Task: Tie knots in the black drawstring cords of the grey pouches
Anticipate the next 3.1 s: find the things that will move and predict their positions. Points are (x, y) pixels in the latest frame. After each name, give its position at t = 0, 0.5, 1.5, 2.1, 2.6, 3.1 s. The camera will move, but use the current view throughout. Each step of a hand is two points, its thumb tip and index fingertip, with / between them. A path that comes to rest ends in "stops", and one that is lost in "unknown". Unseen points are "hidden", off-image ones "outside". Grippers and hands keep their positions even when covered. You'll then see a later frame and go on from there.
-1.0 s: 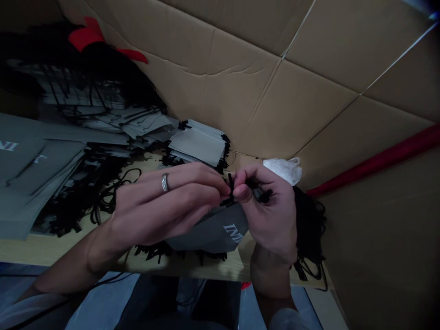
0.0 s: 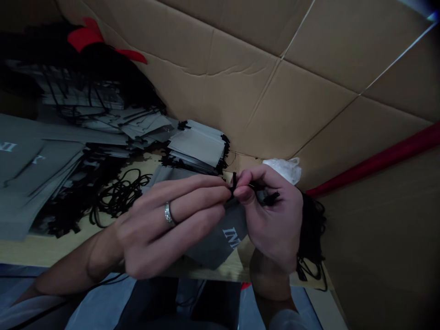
grey INTEX drawstring pouch: (217, 238) (214, 235) (217, 239) (214, 225) (213, 227) (211, 238)
left hand: (204, 225)/(232, 219) (228, 210)/(201, 227) (225, 196)/(208, 205) (205, 210)/(222, 202) (207, 203)/(215, 206) (218, 192)/(193, 213)
right hand: (220, 188)/(236, 194) (220, 192)/(230, 200) (232, 191)/(233, 192) (233, 190)/(231, 190) (233, 183)/(222, 189) (232, 190)/(225, 196)

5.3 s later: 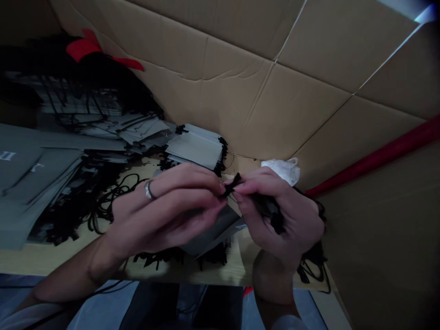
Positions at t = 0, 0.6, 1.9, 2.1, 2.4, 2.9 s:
grey INTEX drawstring pouch: (220, 237) (217, 236) (214, 238) (211, 236) (208, 236) (212, 245)
right hand: (239, 193)/(233, 196) (232, 188)/(225, 192) (230, 187)/(230, 190) (229, 186)/(225, 190) (227, 187)/(221, 194) (221, 196)/(224, 201)

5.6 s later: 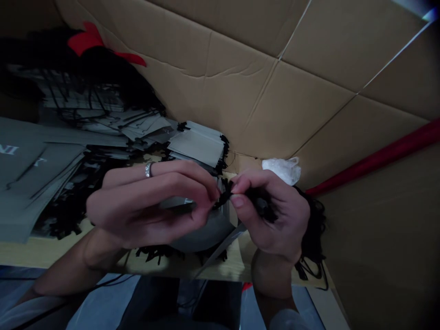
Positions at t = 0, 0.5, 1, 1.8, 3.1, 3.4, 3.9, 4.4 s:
grey INTEX drawstring pouch: (221, 247) (219, 245) (218, 243) (227, 252) (226, 239) (224, 246) (231, 257) (232, 255)
grey drawstring pouch: (199, 234) (196, 236) (198, 238) (180, 249) (192, 235) (196, 238) (197, 239) (197, 244)

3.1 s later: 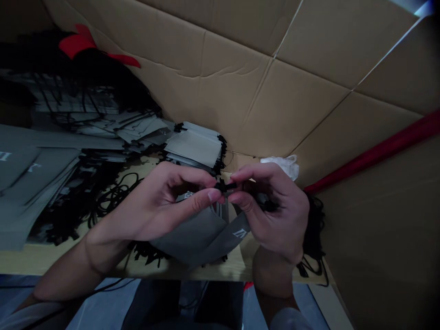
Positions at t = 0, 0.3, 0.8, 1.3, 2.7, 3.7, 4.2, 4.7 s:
grey INTEX drawstring pouch: (223, 241) (221, 248) (228, 259) (229, 257) (241, 259) (232, 247) (233, 248) (227, 248)
grey drawstring pouch: (189, 238) (193, 240) (194, 242) (194, 246) (180, 268) (186, 272) (188, 266) (164, 273)
left hand: (230, 200)/(219, 211) (228, 197)/(216, 213) (224, 197)/(215, 219) (223, 199)/(213, 219) (220, 202)/(208, 229) (224, 192)/(205, 216) (227, 194)/(213, 221) (219, 199)/(192, 230)
right hand: (219, 194)/(230, 182) (227, 189)/(228, 186) (215, 198)/(231, 199) (220, 196)/(235, 198) (211, 222)/(227, 194) (217, 197)/(228, 188) (208, 207)/(217, 194) (214, 211)/(217, 200)

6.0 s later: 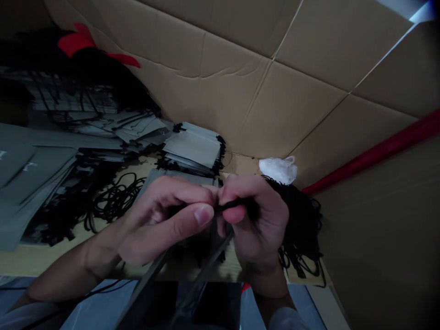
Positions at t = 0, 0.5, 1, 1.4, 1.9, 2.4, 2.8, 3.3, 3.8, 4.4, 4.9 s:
grey INTEX drawstring pouch: (205, 270) (217, 271) (229, 262) (234, 262) (232, 267) (241, 260) (227, 272) (230, 269) (214, 271) (242, 276) (224, 310)
grey drawstring pouch: (148, 280) (171, 284) (155, 284) (150, 266) (153, 277) (149, 272) (153, 281) (149, 286) (146, 285) (181, 271) (213, 235)
left hand: (226, 208)/(185, 241) (224, 210)/(202, 236) (226, 212)/(206, 249) (218, 187)/(199, 222) (226, 205)/(191, 238) (220, 191)/(190, 225) (220, 193)/(207, 222) (226, 205)/(196, 235) (229, 204)/(206, 232) (216, 163)/(226, 187) (213, 157)/(222, 173)
right hand: (215, 216)/(216, 210) (200, 226)/(221, 223) (224, 214)/(217, 228) (240, 203)/(231, 220) (243, 202)/(236, 225) (234, 197)/(233, 184) (215, 204)/(226, 208) (233, 190)/(232, 223) (206, 232)/(220, 205) (192, 309)/(244, 245) (248, 228)/(244, 229)

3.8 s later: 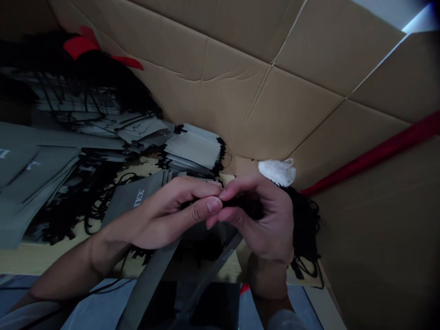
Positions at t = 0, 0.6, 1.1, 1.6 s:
grey INTEX drawstring pouch: (214, 268) (242, 273) (224, 307) hidden
grey drawstring pouch: (151, 280) (184, 267) (214, 234) (218, 236)
left hand: (229, 203)/(207, 231) (217, 164)/(226, 188) (214, 159)/(223, 174) (228, 219)/(232, 224)
right hand: (208, 230)/(221, 204) (195, 300)/(243, 243) (247, 228)/(243, 229) (282, 266)/(298, 236)

